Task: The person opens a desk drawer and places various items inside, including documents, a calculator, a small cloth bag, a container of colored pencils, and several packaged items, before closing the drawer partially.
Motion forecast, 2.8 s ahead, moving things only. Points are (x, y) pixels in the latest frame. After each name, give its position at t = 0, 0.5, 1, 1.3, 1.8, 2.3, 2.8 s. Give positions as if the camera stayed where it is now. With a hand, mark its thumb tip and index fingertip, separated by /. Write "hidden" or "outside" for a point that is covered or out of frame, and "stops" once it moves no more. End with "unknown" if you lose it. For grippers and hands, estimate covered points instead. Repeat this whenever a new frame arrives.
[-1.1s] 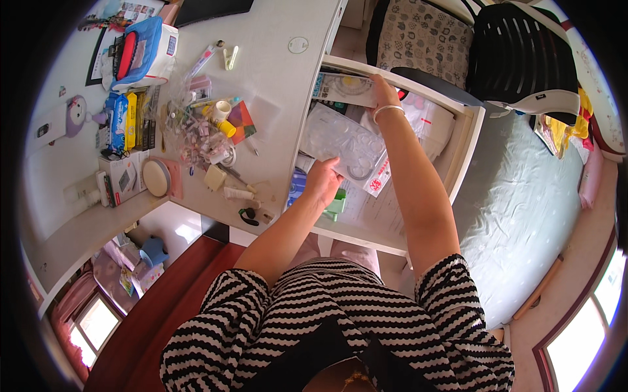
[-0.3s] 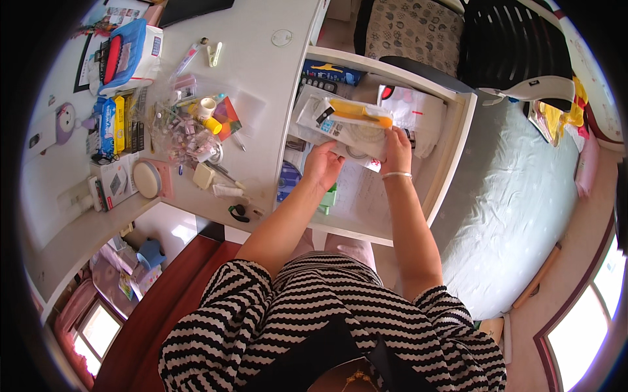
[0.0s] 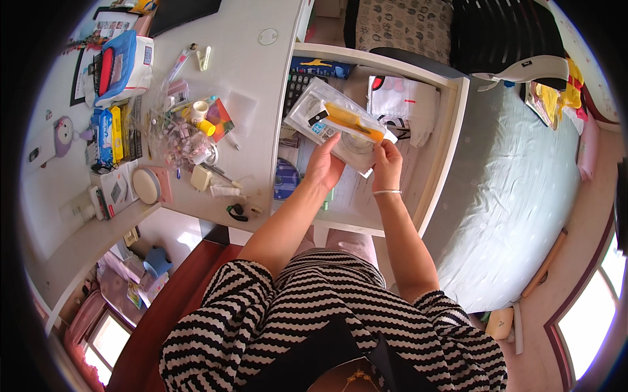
packaged yellow ruler and protractor set: (348, 129) (335, 109) (326, 88) (328, 81) (323, 79) stops
clear plastic package with red-and-white label: (329, 123) (328, 118) (324, 100) (327, 95) (323, 94) hidden hidden
left hand: (337, 136)/(343, 128) (320, 112)/(327, 105) (307, 96)/(311, 92) (309, 92)/(313, 87) (307, 95)/(312, 91) (312, 91)/(317, 88) (254, 128)/(258, 114)
right hand: (377, 145)/(374, 141) (369, 129)/(372, 116) (360, 101)/(365, 88) (362, 96)/(367, 80) (345, 104)/(342, 82) (334, 105)/(329, 83) (267, 107)/(256, 86)

